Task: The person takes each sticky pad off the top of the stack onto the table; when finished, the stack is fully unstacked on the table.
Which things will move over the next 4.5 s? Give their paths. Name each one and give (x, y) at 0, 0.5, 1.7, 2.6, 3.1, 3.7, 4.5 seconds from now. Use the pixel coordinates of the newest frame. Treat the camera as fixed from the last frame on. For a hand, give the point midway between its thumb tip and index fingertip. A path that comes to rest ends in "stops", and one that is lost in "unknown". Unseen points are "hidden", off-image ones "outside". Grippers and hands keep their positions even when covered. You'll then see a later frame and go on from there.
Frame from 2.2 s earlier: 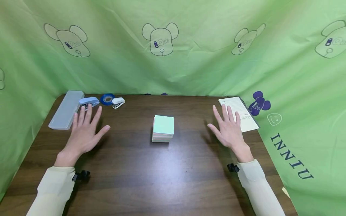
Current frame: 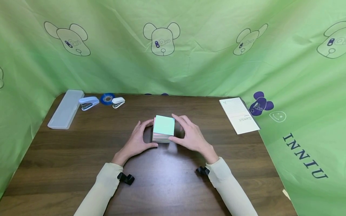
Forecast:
green sticky pad: (164, 125) (164, 125) (168, 126) (175, 120) (179, 113) (180, 108) (178, 105)
right hand: (172, 126) (172, 128) (175, 128) (181, 121) (185, 114) (187, 109) (184, 105)

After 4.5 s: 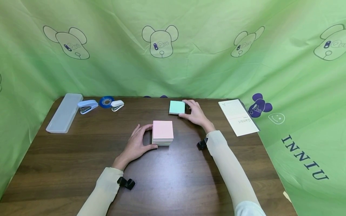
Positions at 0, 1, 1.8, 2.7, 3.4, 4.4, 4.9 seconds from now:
right hand: (183, 107) (181, 107) (183, 107) (180, 116) (171, 129) (168, 131) (168, 130)

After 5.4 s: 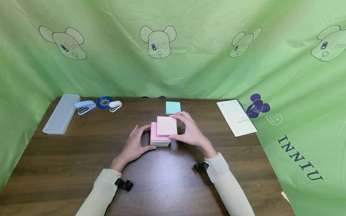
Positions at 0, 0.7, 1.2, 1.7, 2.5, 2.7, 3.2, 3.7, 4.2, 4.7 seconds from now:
pink sticky pad: (167, 126) (175, 121) (182, 117) (187, 116) (189, 114) (190, 113) (189, 110) stops
right hand: (171, 127) (179, 123) (186, 119) (191, 117) (194, 114) (194, 113) (195, 111) (194, 108) stops

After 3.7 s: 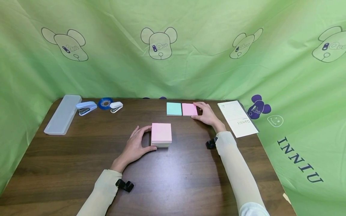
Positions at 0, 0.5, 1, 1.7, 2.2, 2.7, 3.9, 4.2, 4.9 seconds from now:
pink sticky pad: (162, 132) (162, 132) (162, 132) (162, 132) (162, 132) (162, 132) (162, 132) (162, 133) (169, 126)
right hand: (195, 109) (196, 109) (197, 109) (190, 115) (185, 119) (177, 126) (166, 134) (166, 135) (172, 129)

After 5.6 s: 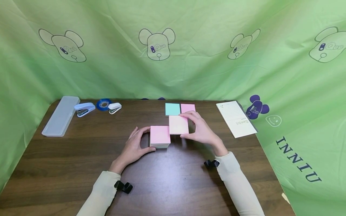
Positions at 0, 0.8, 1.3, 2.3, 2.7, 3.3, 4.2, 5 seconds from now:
pink sticky pad: (178, 125) (194, 122) (201, 118) (205, 115) (204, 113) stops
right hand: (182, 127) (198, 123) (205, 120) (210, 114) (209, 114) (210, 112) (209, 110) (201, 116)

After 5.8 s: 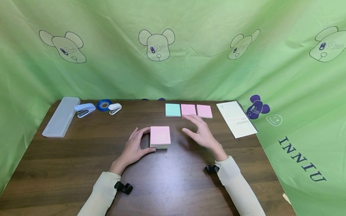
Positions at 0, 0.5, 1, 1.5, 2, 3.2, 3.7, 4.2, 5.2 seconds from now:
pink sticky pad: (160, 135) (160, 135) (160, 135) (160, 135) (161, 135) (176, 123) (180, 122) (178, 126) (176, 126)
right hand: (185, 123) (175, 130) (167, 136) (165, 137) (165, 137) (181, 125) (184, 123) (182, 126) (183, 127)

